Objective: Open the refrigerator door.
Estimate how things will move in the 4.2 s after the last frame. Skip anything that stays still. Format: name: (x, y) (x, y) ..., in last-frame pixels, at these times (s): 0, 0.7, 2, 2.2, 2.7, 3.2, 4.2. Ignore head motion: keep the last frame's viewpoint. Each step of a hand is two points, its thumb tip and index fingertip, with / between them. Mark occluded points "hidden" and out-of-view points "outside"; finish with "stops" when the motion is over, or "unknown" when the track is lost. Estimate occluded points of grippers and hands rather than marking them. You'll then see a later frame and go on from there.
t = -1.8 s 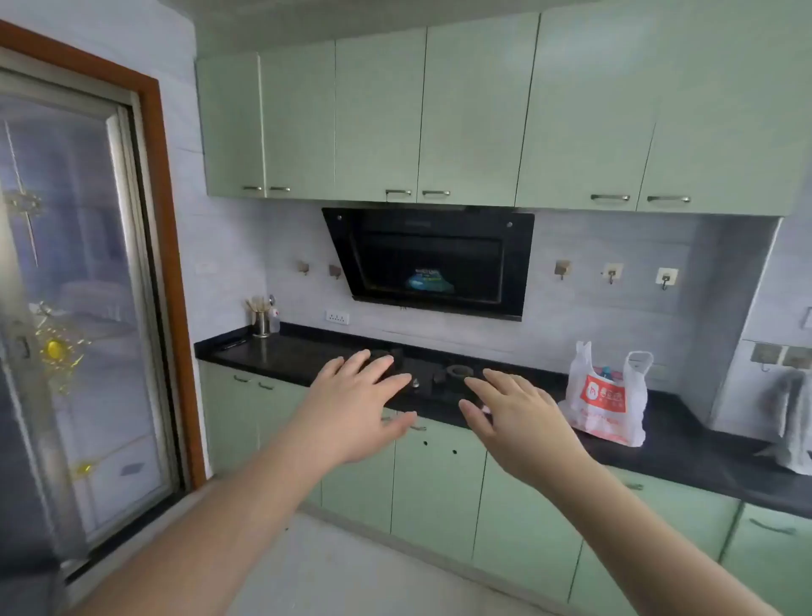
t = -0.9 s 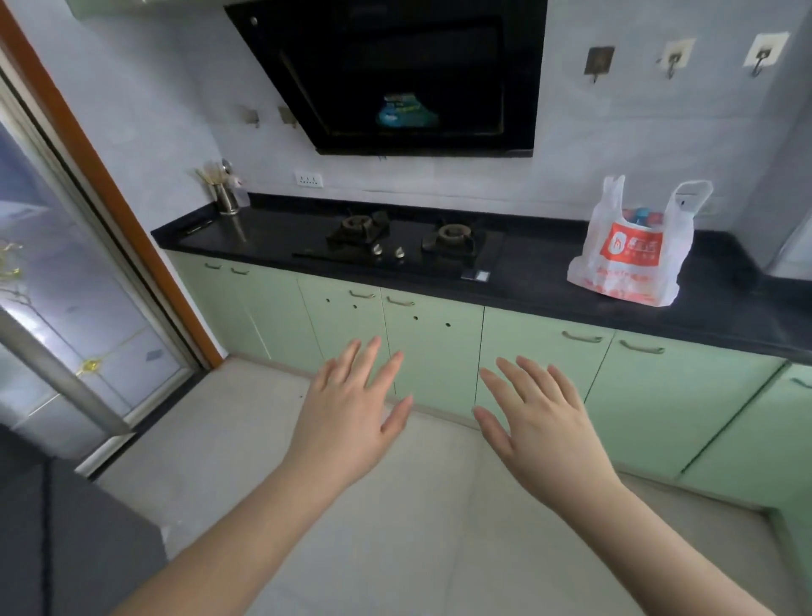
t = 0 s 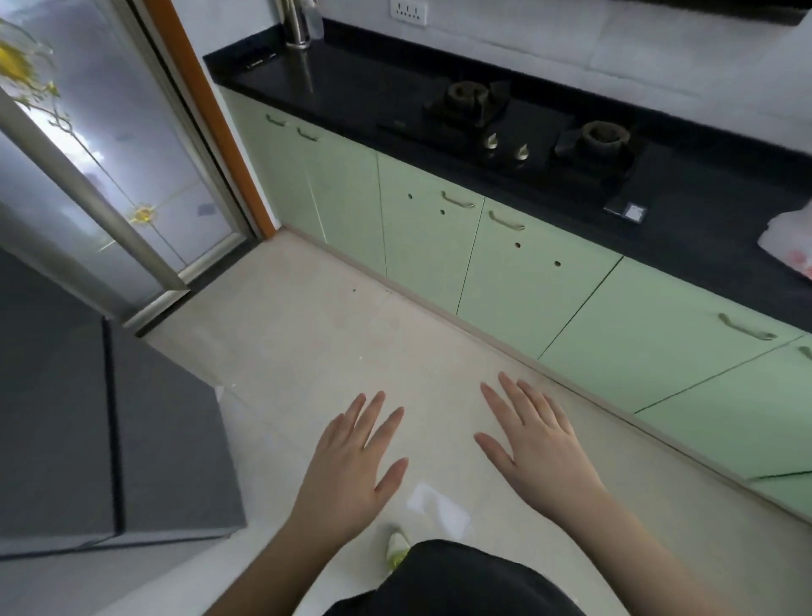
upper refrigerator door: (51, 406) (51, 406) (51, 406) (51, 406) (51, 406) (51, 406) outside
left hand: (403, 455)/(398, 411) (407, 302)/(392, 271) (106, 412)/(50, 414) (63, 445)/outside outside outside outside
right hand: (483, 427)/(486, 383) (450, 276)/(443, 254) (149, 342)/(123, 334) (90, 363)/(52, 362) outside outside outside

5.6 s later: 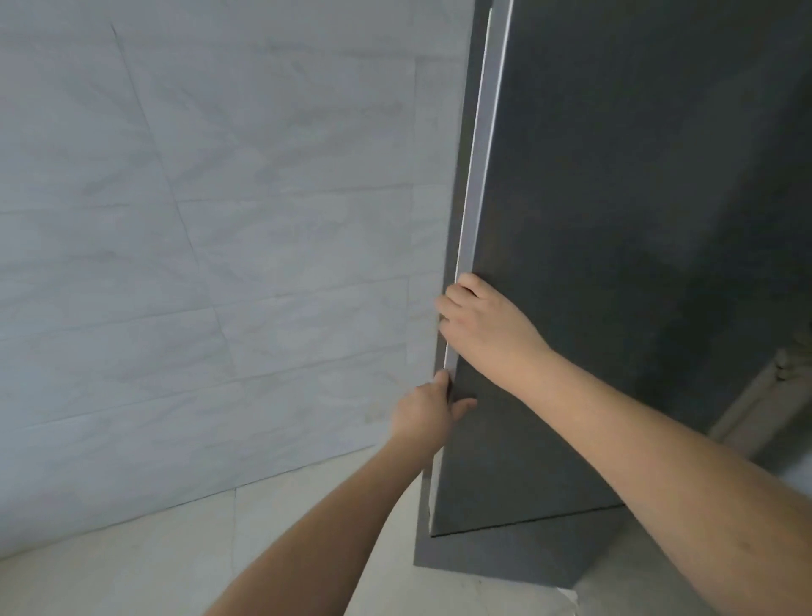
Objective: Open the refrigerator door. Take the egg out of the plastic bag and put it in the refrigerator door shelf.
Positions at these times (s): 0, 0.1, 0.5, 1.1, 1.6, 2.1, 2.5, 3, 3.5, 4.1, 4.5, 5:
upper refrigerator door: (622, 241) (648, 257) (715, 277) outside outside outside outside stops
left hand: (472, 396)/(445, 395) (483, 418)/(454, 414) (543, 520)/(515, 500) outside/(570, 568) outside outside outside (770, 591)/(806, 557) (742, 566)/(795, 529) (784, 563)/(794, 529) (750, 563)/(749, 522) (673, 525)/(692, 477)
right hand: (472, 324)/(468, 335) (490, 344)/(480, 347) (570, 471)/(557, 460) outside outside outside outside outside outside outside outside outside

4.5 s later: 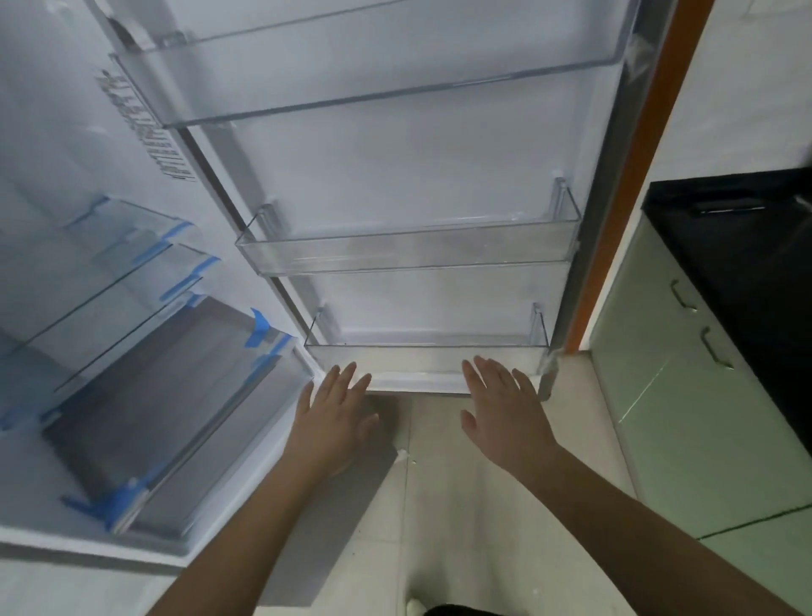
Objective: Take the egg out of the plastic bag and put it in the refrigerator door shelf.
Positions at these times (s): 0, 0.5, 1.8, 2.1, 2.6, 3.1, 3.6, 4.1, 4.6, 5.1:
left hand: (378, 410)/(367, 374) (315, 462)/(299, 409) outside unknown
right hand: (459, 401)/(466, 355) (402, 449)/(412, 400) outside unknown

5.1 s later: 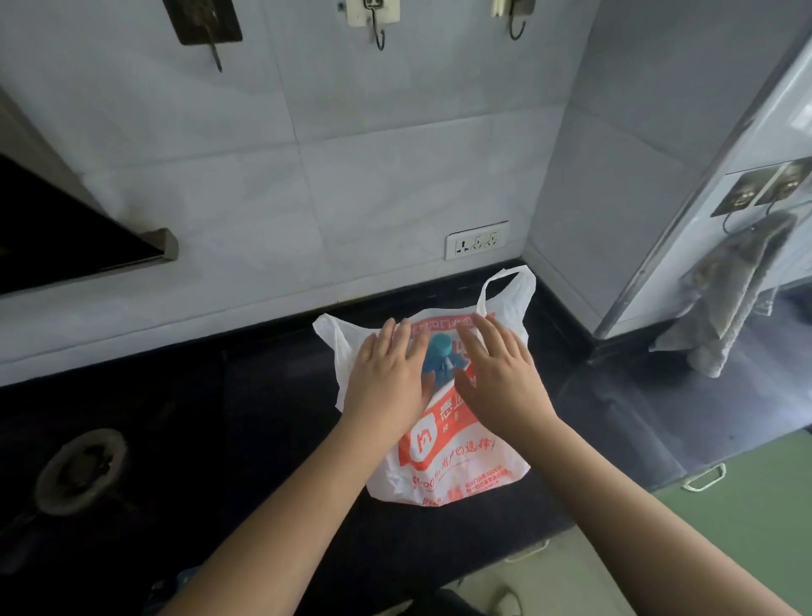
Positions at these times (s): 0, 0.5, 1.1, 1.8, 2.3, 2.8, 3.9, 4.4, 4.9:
white and red plastic bag: (441, 425) (455, 420) (473, 423) (447, 425) (447, 444) (448, 446) (452, 460) (459, 479) (460, 478)
left hand: (435, 365)/(424, 320) (455, 404)/(439, 355) (482, 411)/(463, 374) (427, 396)/(416, 412) (413, 454)/(404, 462) (387, 448)/(381, 433) (421, 482)/(419, 458) (427, 486)/(421, 495) (441, 465)/(436, 450)
right hand: (452, 363)/(462, 321) (493, 347)/(490, 326) (561, 376)/(552, 388) (510, 387)/(512, 367) (512, 419)/(515, 419) (531, 405)/(535, 409) (508, 458)/(499, 431) (512, 469)/(514, 464) (478, 453)/(462, 427)

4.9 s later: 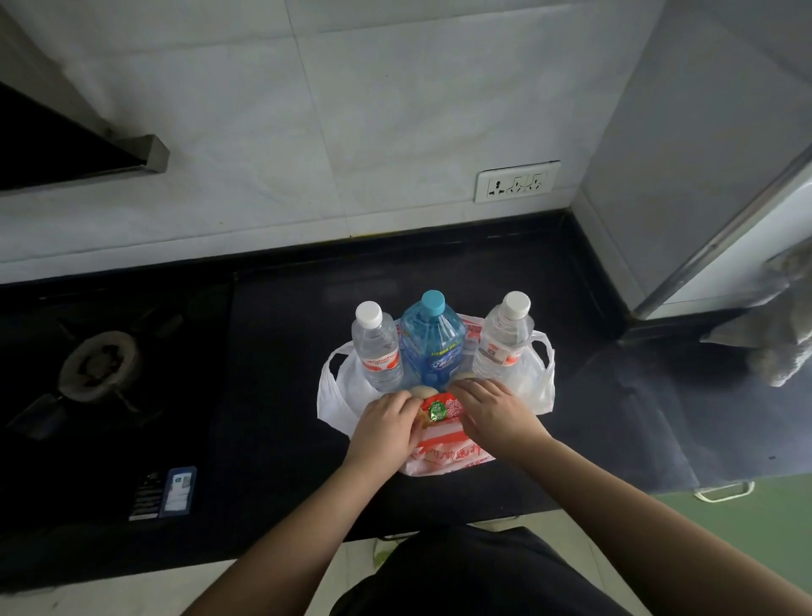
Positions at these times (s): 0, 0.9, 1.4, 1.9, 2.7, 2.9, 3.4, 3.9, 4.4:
white and red plastic bag: (441, 442) (441, 442) (441, 442) (436, 440) (440, 417) (443, 419) (442, 399) stops
red food pouch: (440, 411) (440, 411) (440, 411) (435, 406) (448, 435) (448, 452) (438, 455) stops
left hand: (420, 424)/(419, 408) (421, 395)/(422, 383) (419, 397)/(416, 383) (426, 399)/(420, 385) (423, 437)/(422, 432) (429, 456)/(426, 447) (423, 422)/(420, 415) (436, 405)/(421, 387) (430, 405)/(421, 381)
right hand: (462, 420)/(451, 391) (467, 394)/(452, 372) (459, 397)/(451, 380) (461, 407)/(453, 391) (488, 434)/(484, 430) (474, 443)/(478, 447) (474, 428)/(462, 414) (462, 401)/(453, 380) (463, 409)/(456, 378)

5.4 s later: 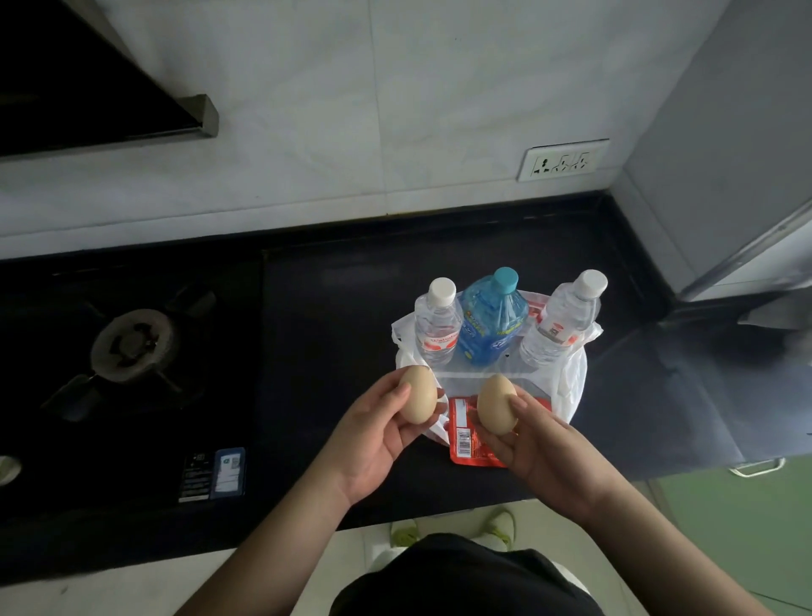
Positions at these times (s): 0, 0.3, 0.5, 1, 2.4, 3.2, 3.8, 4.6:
light brown egg: (417, 394) (408, 421) (440, 454) outside hidden hidden hidden hidden
light brown egg: (497, 404) (498, 414) (523, 431) (553, 527) hidden hidden hidden hidden
left hand: (410, 385)/(428, 373) (401, 403)/(418, 389) (426, 433)/(437, 414) (468, 578)/(446, 519) unknown
right hand: (506, 401)/(481, 387) (504, 400)/(475, 392) (526, 414)/(490, 408) (548, 499)/(494, 492) unknown

